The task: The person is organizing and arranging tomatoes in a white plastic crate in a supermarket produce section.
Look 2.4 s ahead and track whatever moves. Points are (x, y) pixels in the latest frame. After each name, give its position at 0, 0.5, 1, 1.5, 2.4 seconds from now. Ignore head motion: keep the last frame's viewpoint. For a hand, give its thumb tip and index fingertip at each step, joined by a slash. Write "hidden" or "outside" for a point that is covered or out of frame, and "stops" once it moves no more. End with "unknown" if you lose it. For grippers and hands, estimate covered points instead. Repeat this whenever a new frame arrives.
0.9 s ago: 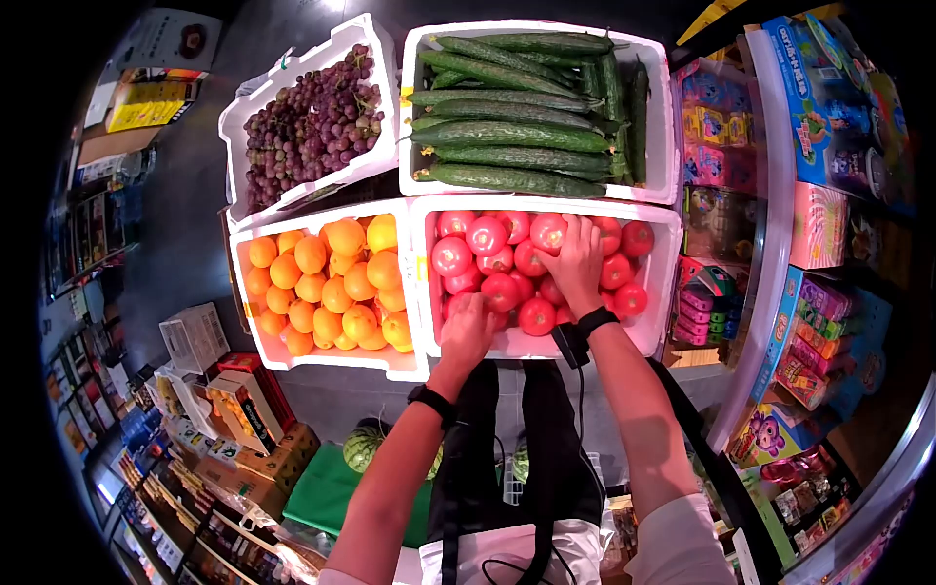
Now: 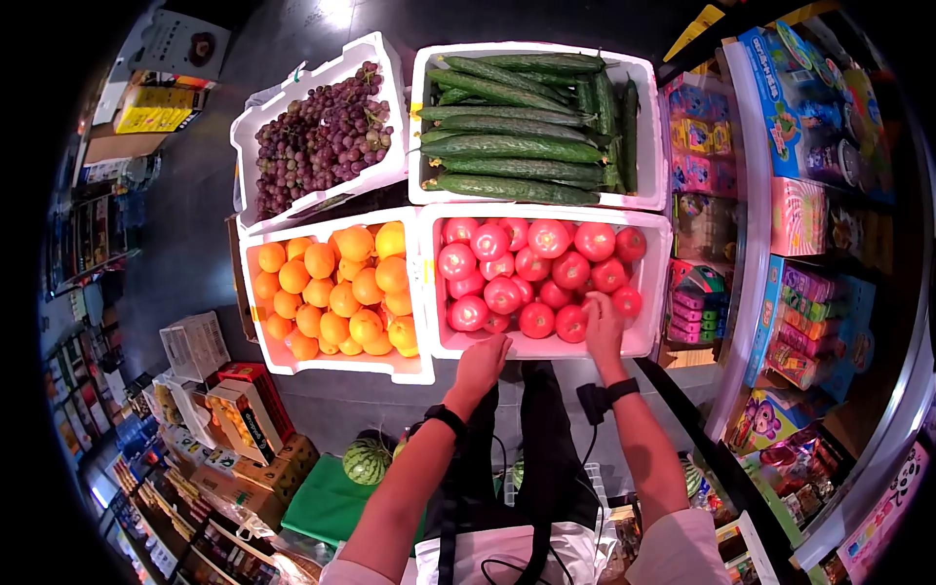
red tomato: (502, 294) (504, 293) (541, 295) stops
red tomato: (468, 313) (468, 313) (468, 313) (475, 312) (499, 304)
left hand: (510, 341)/(502, 341) (484, 369)/(485, 363) (491, 372)/(493, 358) (486, 320)/(473, 283) (472, 382)/(464, 396)
right hand: (589, 298)/(588, 293) (501, 299)/(493, 276) (533, 312)/(542, 273) (536, 312)/(543, 272) (600, 361)/(592, 374)

